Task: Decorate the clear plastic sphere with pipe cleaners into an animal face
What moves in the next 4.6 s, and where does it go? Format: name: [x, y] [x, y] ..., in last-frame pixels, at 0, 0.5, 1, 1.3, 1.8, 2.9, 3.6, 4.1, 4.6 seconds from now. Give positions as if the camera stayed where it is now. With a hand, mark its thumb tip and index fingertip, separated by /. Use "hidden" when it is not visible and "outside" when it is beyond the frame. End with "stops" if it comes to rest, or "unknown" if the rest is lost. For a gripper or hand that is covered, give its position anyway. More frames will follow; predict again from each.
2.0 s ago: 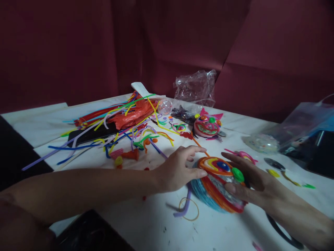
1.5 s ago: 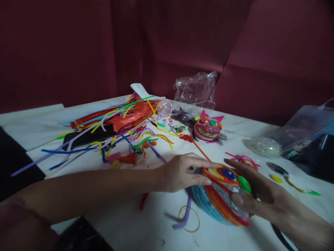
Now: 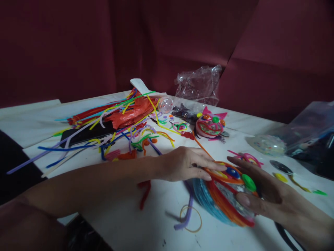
large pipe-cleaner face sphere with blue eyes: [225, 193] [225, 194] [225, 194] [224, 194] [223, 194] [222, 193] [222, 189] [218, 184] [222, 188]
left hand: [211, 180]/[227, 171] [212, 183]/[225, 169] [211, 181]/[215, 185] [212, 182]/[212, 186] [214, 183]/[211, 184] [210, 192]/[207, 187] [213, 188]/[212, 157] [218, 175]/[211, 152] [230, 181]/[216, 155]
right hand: [232, 183]/[229, 160] [232, 184]/[229, 160] [231, 185]/[229, 160] [231, 184]/[229, 159] [230, 189]/[226, 162] [228, 188]/[224, 158] [230, 181]/[225, 158] [233, 179]/[226, 164] [235, 176]/[228, 157]

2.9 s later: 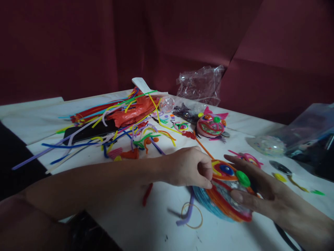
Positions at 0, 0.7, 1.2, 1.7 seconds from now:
large pipe-cleaner face sphere with blue eyes: [222, 190] [223, 187] [219, 182] [222, 186]
left hand: [211, 190]/[208, 184] [214, 186]/[214, 156] [219, 174]/[212, 151] [231, 179]/[217, 155]
right hand: [229, 186]/[225, 157] [230, 179]/[225, 157] [234, 177]/[227, 163] [236, 174]/[228, 156]

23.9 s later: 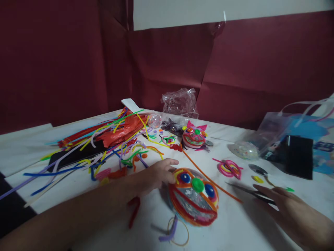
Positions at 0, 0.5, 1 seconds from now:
large pipe-cleaner face sphere with blue eyes: [194, 197] [193, 194] [210, 195]
black-handled scissors: [257, 195] [248, 191] hidden
left hand: [177, 183]/[180, 165] [178, 180]/[179, 169] [191, 185]/[195, 176]

